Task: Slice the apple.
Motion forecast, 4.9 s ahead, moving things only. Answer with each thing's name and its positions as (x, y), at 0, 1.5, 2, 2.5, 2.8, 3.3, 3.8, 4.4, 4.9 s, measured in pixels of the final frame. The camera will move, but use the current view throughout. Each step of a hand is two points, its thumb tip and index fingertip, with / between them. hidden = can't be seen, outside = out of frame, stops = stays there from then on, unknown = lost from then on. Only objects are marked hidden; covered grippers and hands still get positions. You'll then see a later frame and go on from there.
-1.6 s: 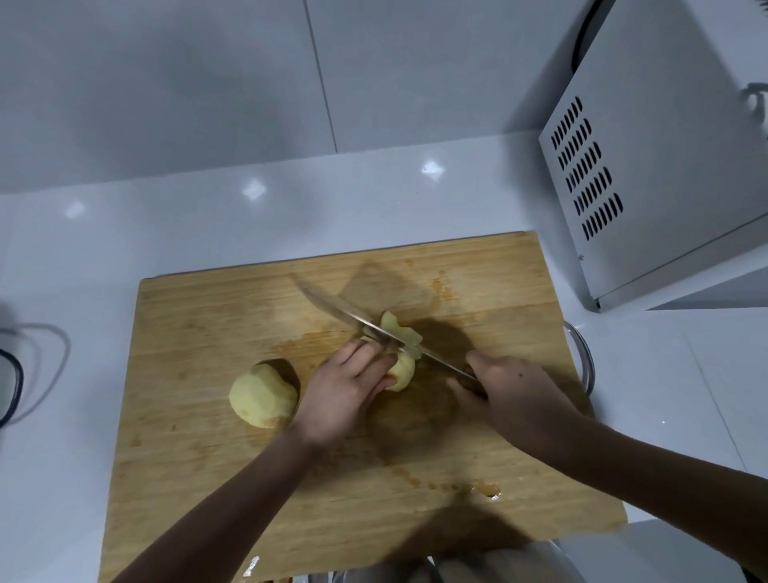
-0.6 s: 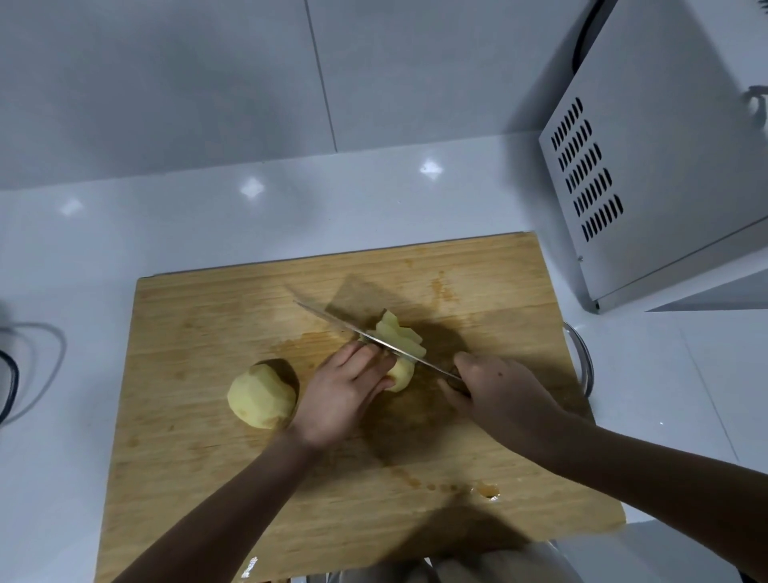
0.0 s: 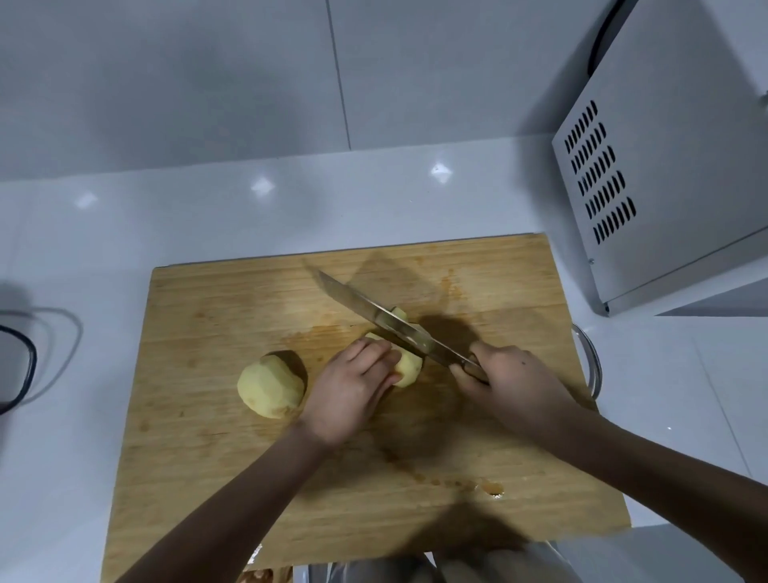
steel cleaver with wooden handle: (390, 321) (393, 329) (398, 341) (394, 329) (393, 339) (387, 328) (396, 344) (398, 332) (395, 343)
right hand: (448, 362)/(472, 374) (451, 370)/(474, 380) (465, 377)/(488, 386) (448, 370)/(468, 382) (457, 379)/(481, 389) (442, 368)/(463, 379) (456, 376)/(481, 387) (457, 372)/(477, 381) (456, 378)/(480, 389)

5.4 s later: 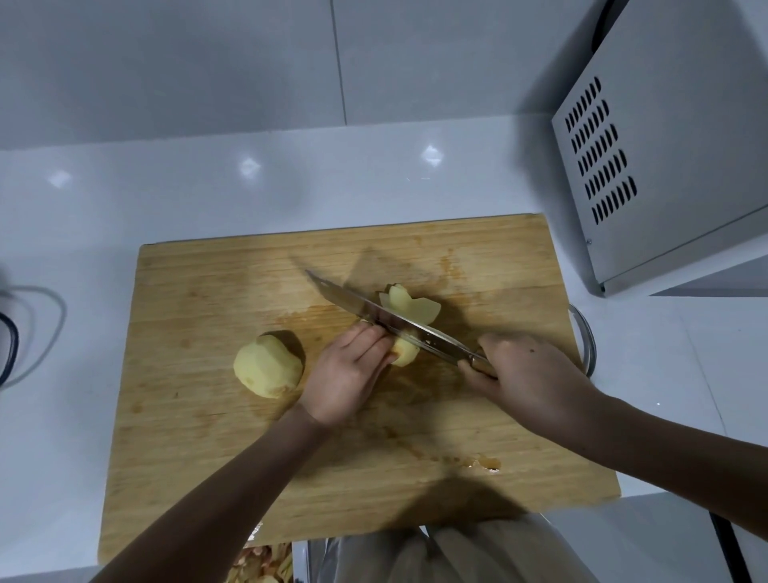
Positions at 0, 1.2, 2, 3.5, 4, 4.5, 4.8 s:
steel cleaver with wooden handle: (392, 322) (374, 313) (372, 322) (378, 323) (357, 324) (373, 326) (371, 327)
peeled apple half: (396, 344) (396, 350) (394, 352) (391, 354) (387, 355) stops
left hand: (393, 350)/(390, 334) (391, 350)/(388, 340) (391, 350)/(389, 339) (379, 353)/(379, 347) (378, 355)/(380, 346) (374, 356)/(377, 348) (378, 358)/(374, 355)
right hand: (454, 353)/(483, 366) (430, 349)/(449, 357) (430, 357)/(451, 365) (438, 363)/(456, 370) (413, 362)/(432, 375) (431, 367)/(450, 377) (430, 367)/(448, 376)

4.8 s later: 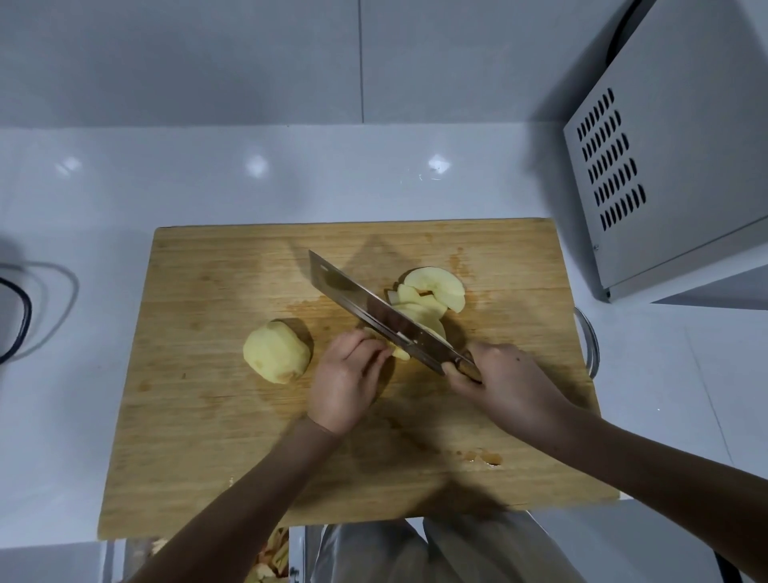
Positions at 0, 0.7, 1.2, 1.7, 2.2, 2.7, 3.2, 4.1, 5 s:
steel cleaver with wooden handle: (383, 316) (374, 319) (372, 317) (380, 310) (427, 304) (427, 314) (502, 264) (413, 297) (372, 346)
peeled apple half: (395, 346) (394, 346) (396, 340) (403, 335) (414, 334) (420, 331) (426, 329) (448, 293) (444, 303)
peeled apple half: (276, 352) (276, 352) (276, 352) (276, 352) (276, 352) (276, 352) (276, 352) (320, 368) (357, 375)
left hand: (386, 348)/(383, 345) (385, 346)/(385, 345) (385, 348)/(383, 346) (390, 340)/(384, 337) (286, 271)/(287, 277) (462, 365)/(478, 341) (419, 348)/(413, 307) (341, 375)/(302, 344) (358, 383)/(363, 367)
right hand: (440, 357)/(456, 367) (431, 359)/(450, 371) (426, 358)/(449, 375) (428, 358)/(446, 372) (493, 364)/(513, 349) (490, 386)/(509, 351) (548, 318)/(576, 309) (449, 342)/(464, 362) (424, 383)/(446, 388)

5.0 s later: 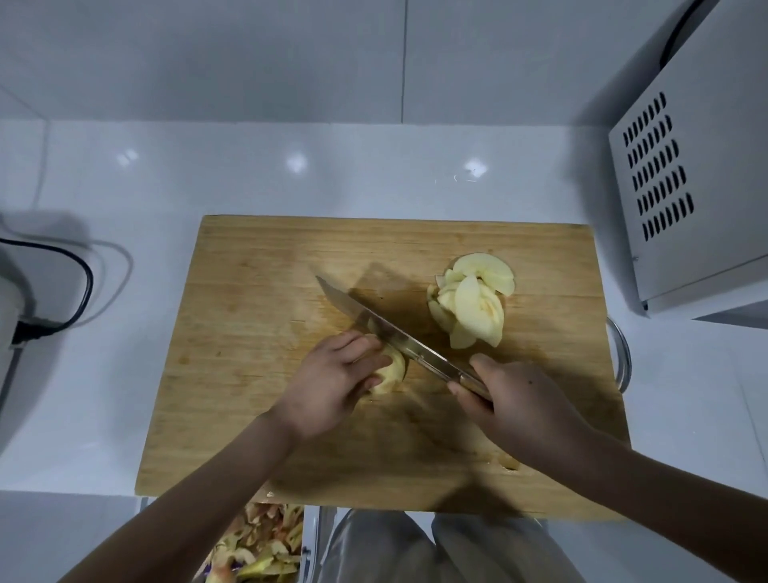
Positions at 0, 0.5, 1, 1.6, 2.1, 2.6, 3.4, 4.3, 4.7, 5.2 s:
steel cleaver with wooden handle: (396, 338) (381, 324) (370, 324) (364, 327) (373, 337) (371, 336) (371, 333) (363, 337) (374, 334) (365, 329)
right hand: (445, 378)/(466, 385) (428, 371)/(447, 386) (418, 371)/(436, 381) (416, 372)/(431, 379) (427, 383)/(445, 388) (429, 384)/(449, 391) (428, 379)/(451, 390) (417, 378)/(436, 385) (426, 382)/(445, 393) (412, 374)/(430, 384)

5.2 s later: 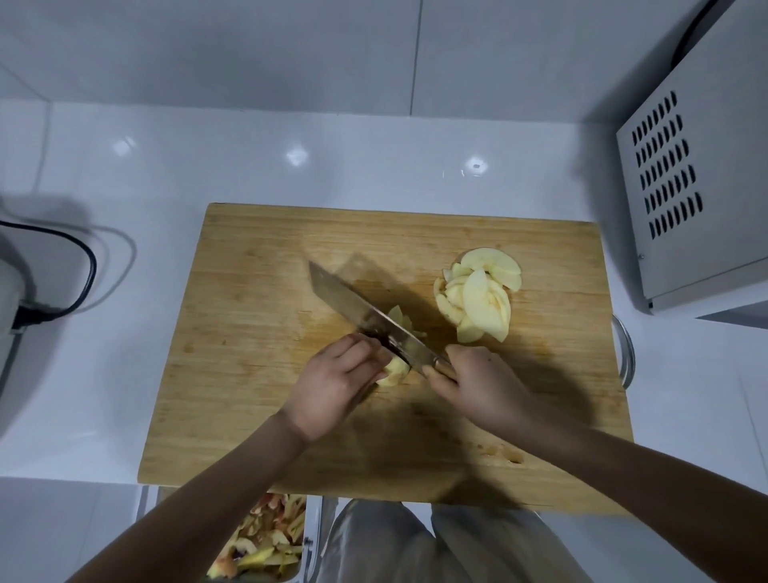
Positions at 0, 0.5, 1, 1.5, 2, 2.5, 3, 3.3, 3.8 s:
steel cleaver with wooden handle: (374, 321) (388, 337) (369, 333) (382, 335) (380, 336) (369, 328) (380, 333) (379, 336) (361, 331)
right hand: (421, 367)/(438, 377) (440, 381)/(462, 392) (421, 377)/(438, 382) (436, 380)/(457, 389) (433, 382)/(456, 391) (419, 375)/(435, 385) (433, 384)/(453, 394) (434, 386)/(454, 393) (410, 373)/(424, 382)

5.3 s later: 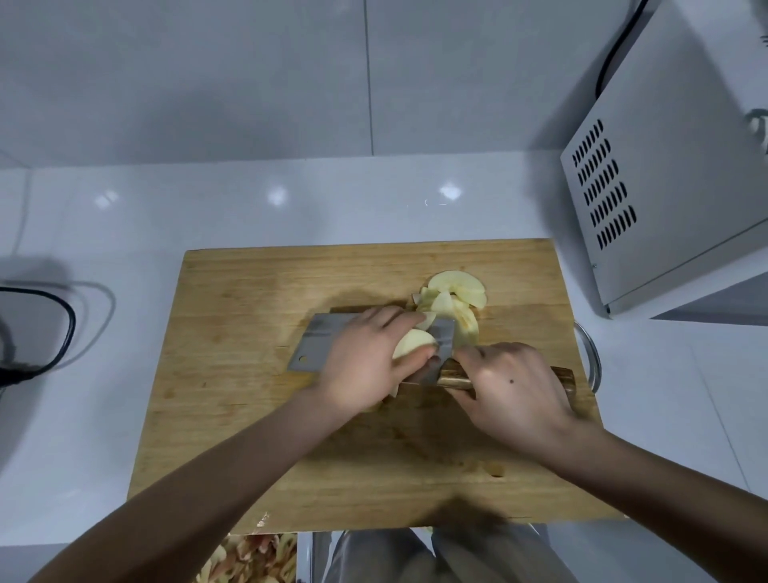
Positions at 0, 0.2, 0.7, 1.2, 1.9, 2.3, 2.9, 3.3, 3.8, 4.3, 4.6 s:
steel cleaver with wooden handle: (378, 344) (375, 351) (411, 351) (399, 321) (343, 365) (333, 365) (334, 369) (326, 366) (331, 366) (324, 369) (333, 367)
peeled apple half: hidden (358, 394) (358, 394) (358, 394) (336, 403) (333, 403) (328, 405) (323, 405) (324, 404) (322, 405) (325, 410)
left hand: (433, 349)/(420, 322) (444, 351)/(420, 315) (378, 306)/(363, 288) (327, 359)/(325, 363) (344, 390)/(338, 392) (344, 388)/(340, 395) (343, 394)/(339, 399) (342, 393)/(340, 398) (342, 396)/(338, 399) stops
right hand: (460, 404)/(471, 375) (466, 405)/(469, 371) (491, 398)/(491, 371) (454, 371)/(479, 397) (401, 405)/(418, 423) (385, 403)/(401, 417) (395, 406)/(413, 423) (378, 402)/(392, 417) (391, 407)/(410, 426) (378, 409)/(392, 422) (389, 411)/(405, 428)

